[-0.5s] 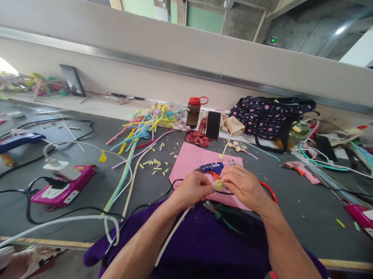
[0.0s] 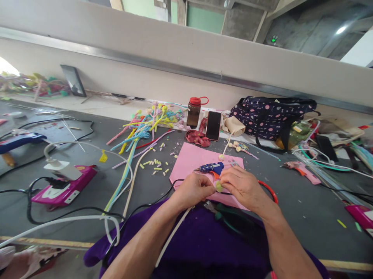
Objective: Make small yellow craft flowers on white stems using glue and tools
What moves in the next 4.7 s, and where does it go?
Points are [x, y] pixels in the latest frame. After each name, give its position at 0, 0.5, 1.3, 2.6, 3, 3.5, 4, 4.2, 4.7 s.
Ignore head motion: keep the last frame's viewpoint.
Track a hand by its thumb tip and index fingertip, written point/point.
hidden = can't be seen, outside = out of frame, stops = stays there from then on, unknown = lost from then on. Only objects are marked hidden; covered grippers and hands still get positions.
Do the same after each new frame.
yellow craft flower on white stem: [219, 187] [219, 187] [220, 184] [215, 172] [206, 167] [201, 165] [213, 176] [215, 177] [216, 175]
left hand: [215, 190]/[211, 196] [216, 190]/[211, 197] [218, 187]/[214, 194] [215, 179]/[210, 183] [208, 178]/[202, 180] [206, 179]/[201, 183] [217, 188]/[211, 187] stops
right hand: [223, 184]/[220, 188] [223, 183]/[222, 188] [227, 182]/[221, 183] [234, 174]/[228, 169] [226, 179]/[220, 174] [217, 183]/[217, 185] [219, 182]/[222, 185] [226, 179]/[225, 180] [230, 182]/[224, 173]

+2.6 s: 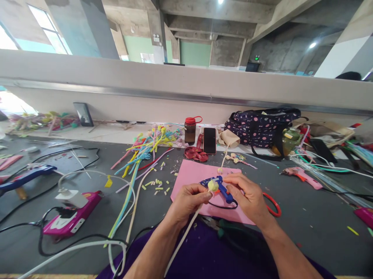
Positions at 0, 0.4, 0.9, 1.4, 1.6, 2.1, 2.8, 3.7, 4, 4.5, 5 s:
yellow craft flower on white stem: [212, 187] [203, 182] [197, 181] [210, 191] [212, 192] [213, 189] [212, 190] [207, 184] [205, 182] [208, 183] [208, 183]
left hand: [212, 193]/[209, 198] [205, 194]/[201, 195] [202, 194]/[199, 199] [214, 202]/[210, 202] [216, 202]/[212, 202] [216, 201]/[211, 202] [216, 199]/[211, 201] [210, 194]/[205, 198] [208, 192]/[204, 196] [211, 193]/[208, 197] [210, 190]/[207, 197]
right hand: [230, 186]/[223, 183] [223, 192]/[217, 189] [215, 198]/[215, 199] [217, 196]/[220, 199] [223, 192]/[222, 193] [227, 196]/[219, 187] [225, 196]/[217, 188] [225, 193]/[228, 194] [215, 199]/[217, 202] [208, 205]/[210, 212] [207, 205]/[208, 212]

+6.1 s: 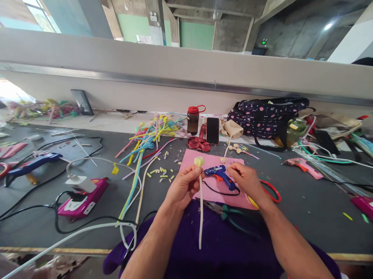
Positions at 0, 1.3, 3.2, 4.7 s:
blue hot glue gun: [219, 171] [240, 163] [227, 178] [226, 180]
right hand: [231, 169]/[228, 174] [240, 174]/[235, 178] [224, 194]/[220, 194] [224, 193]/[219, 185]

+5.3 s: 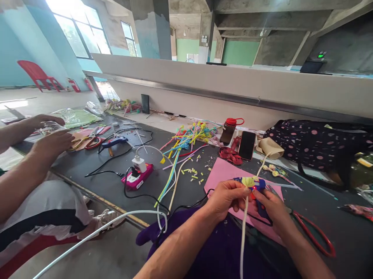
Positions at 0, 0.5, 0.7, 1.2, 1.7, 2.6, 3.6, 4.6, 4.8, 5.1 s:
yellow craft flower on white stem: [248, 183] [243, 180] [240, 179] [234, 174] [235, 174] [231, 169] [246, 179] stops
blue hot glue gun: [259, 184] [250, 183] stops
small yellow pipe-cleaner piece: hidden hidden hidden hidden [196, 162] hidden hidden [252, 192] [250, 189] [249, 190]
left hand: [251, 189]/[248, 195] [244, 187]/[244, 194] [241, 186]/[240, 193] [234, 179]/[238, 188] [235, 181]/[238, 189] [232, 175]/[233, 183] [252, 188]/[248, 192] stops
right hand: [254, 191]/[253, 195] [255, 191]/[253, 191] [223, 177]/[220, 181] [194, 169]/[196, 170] [197, 162]/[197, 164] [211, 166]/[208, 166] [256, 193]/[252, 193] [254, 193]/[254, 194] [254, 190]/[253, 190] [256, 193]/[252, 194]

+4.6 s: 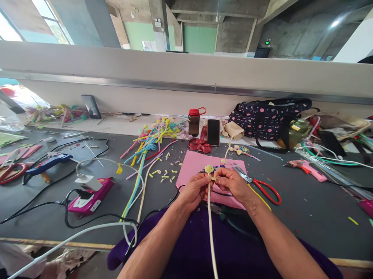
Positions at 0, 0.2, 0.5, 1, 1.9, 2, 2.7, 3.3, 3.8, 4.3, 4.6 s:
yellow craft flower on white stem: [209, 170] [207, 170] [208, 171] [214, 175] [216, 182] [216, 182] [216, 183] [216, 181] [212, 173] [211, 173] [208, 171]
small yellow pipe-cleaner piece: [213, 179] [212, 177] [211, 178] [220, 173] [219, 181] [219, 180] hidden hidden hidden hidden hidden
left hand: [213, 177]/[212, 182] [212, 178]/[211, 182] [211, 178]/[210, 181] [213, 180]/[214, 186] [214, 187]/[214, 193] [214, 187]/[215, 193] [214, 187]/[214, 193] [212, 186]/[213, 192] [211, 179]/[209, 183] [213, 181]/[207, 186] [209, 178]/[205, 183]
right hand: [215, 180]/[216, 181] [215, 176]/[215, 177] [216, 179]/[213, 181] [225, 172]/[222, 174] [222, 180]/[219, 182] [222, 180]/[219, 182] [221, 180]/[219, 183] [223, 178]/[216, 177] [228, 172]/[221, 168] [222, 174]/[217, 171] [230, 170]/[222, 169]

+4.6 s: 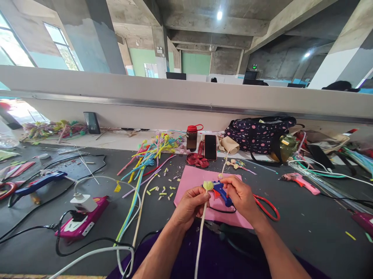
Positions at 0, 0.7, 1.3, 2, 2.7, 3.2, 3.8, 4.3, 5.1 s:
yellow craft flower on white stem: [208, 187] [201, 188] [183, 179] [195, 185] [202, 184] stops
scissors with red and yellow handles: [261, 204] [250, 202] [255, 203] [226, 202] [214, 204] stops
left hand: [209, 194]/[206, 199] [204, 199]/[202, 199] [188, 187]/[188, 191] [202, 193]/[204, 196] [209, 193]/[209, 193] [211, 195]/[211, 195] [211, 194]/[211, 195] stops
right hand: [229, 185]/[221, 184] [258, 213]/[256, 203] [264, 208]/[262, 197] [222, 224]/[225, 184] [213, 219]/[217, 189] [215, 219]/[216, 191] [213, 217]/[215, 192] stops

